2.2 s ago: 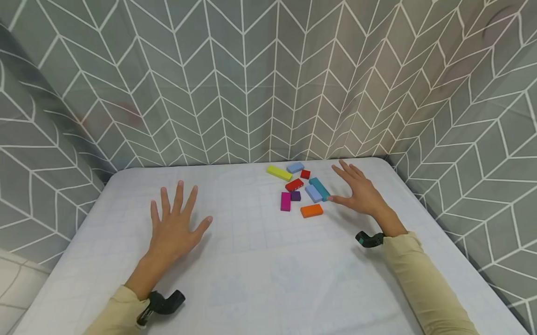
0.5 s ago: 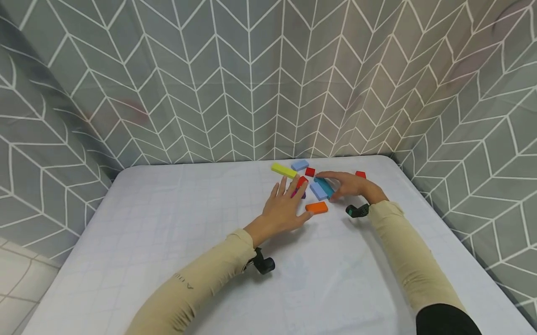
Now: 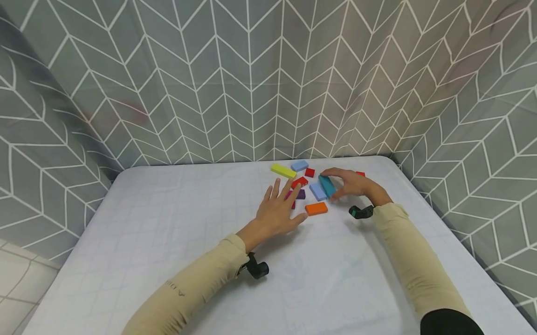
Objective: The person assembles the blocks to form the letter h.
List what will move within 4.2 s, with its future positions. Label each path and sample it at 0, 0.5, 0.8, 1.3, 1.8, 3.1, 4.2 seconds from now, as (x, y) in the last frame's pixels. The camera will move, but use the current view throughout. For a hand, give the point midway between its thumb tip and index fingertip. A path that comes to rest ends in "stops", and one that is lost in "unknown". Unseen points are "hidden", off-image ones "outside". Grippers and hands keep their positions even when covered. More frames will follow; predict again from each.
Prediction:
long teal block: (327, 186) (323, 183) (318, 184) (304, 190) (289, 202) (258, 242) (253, 250)
right hand: (324, 187) (319, 184) (314, 185) (300, 191) (283, 204) (252, 244) (246, 249)

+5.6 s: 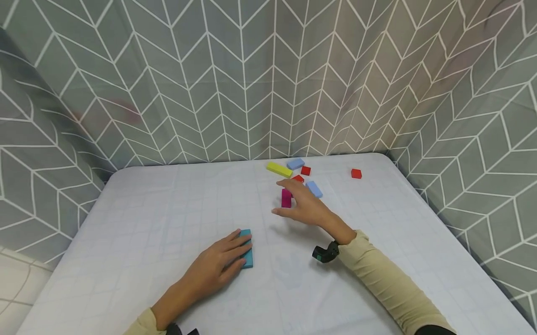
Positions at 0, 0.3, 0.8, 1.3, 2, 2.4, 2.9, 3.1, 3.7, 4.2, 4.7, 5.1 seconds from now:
right hand: (274, 199) (283, 191) (289, 178) (289, 170) (283, 167) (279, 167) (276, 169) (277, 172) (279, 175) (280, 177) (281, 175) (282, 173)

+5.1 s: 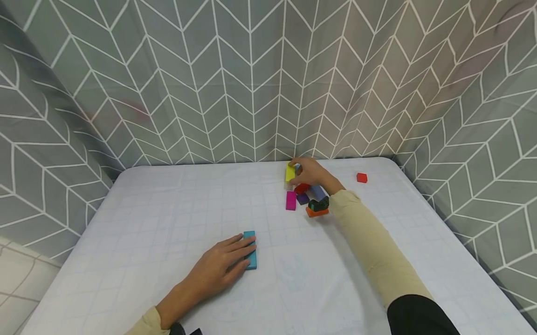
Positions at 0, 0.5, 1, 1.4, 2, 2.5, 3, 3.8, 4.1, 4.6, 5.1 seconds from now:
long yellow block: (290, 174) (288, 173) (284, 174) (280, 176) (272, 182) (265, 188) (258, 194) (249, 207) (247, 210) (246, 215) (246, 216)
right hand: (287, 175) (285, 174) (281, 176) (277, 179) (268, 184) (261, 191) (254, 197) (245, 210) (243, 214) (242, 218) (241, 220)

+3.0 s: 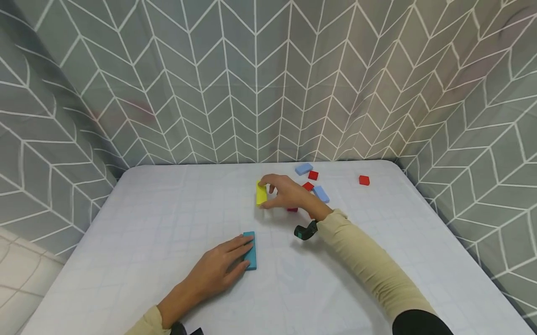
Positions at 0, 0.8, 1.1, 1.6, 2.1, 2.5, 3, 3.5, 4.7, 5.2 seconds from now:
long yellow block: (261, 195) (252, 207) (250, 210) (249, 215) stops
right hand: (257, 197) (247, 210) (246, 214) (244, 218) (243, 220) (243, 221) (244, 221) (245, 221) (243, 221) (248, 215)

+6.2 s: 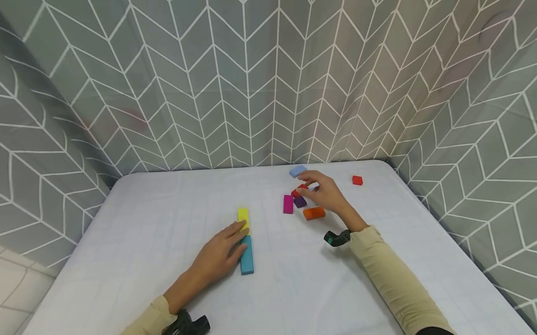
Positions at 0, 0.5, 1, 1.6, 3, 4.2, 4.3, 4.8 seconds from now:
light blue block: (315, 195) (315, 195) (315, 195) (315, 195) (316, 194) (308, 180) (304, 179) (294, 176)
right hand: (297, 186) (311, 180) (315, 187) (314, 197) (314, 196) (307, 182) (304, 180) (292, 177)

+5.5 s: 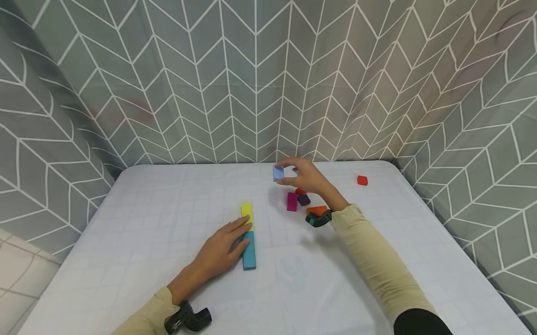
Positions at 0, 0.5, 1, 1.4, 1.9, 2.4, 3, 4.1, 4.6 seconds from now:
light blue block: (279, 173) (268, 175) (257, 182) (250, 186) (246, 190) (247, 194) stops
right hand: (275, 175) (264, 177) (253, 182) (247, 187) (242, 191) (242, 196) (242, 198) (247, 195) (265, 181)

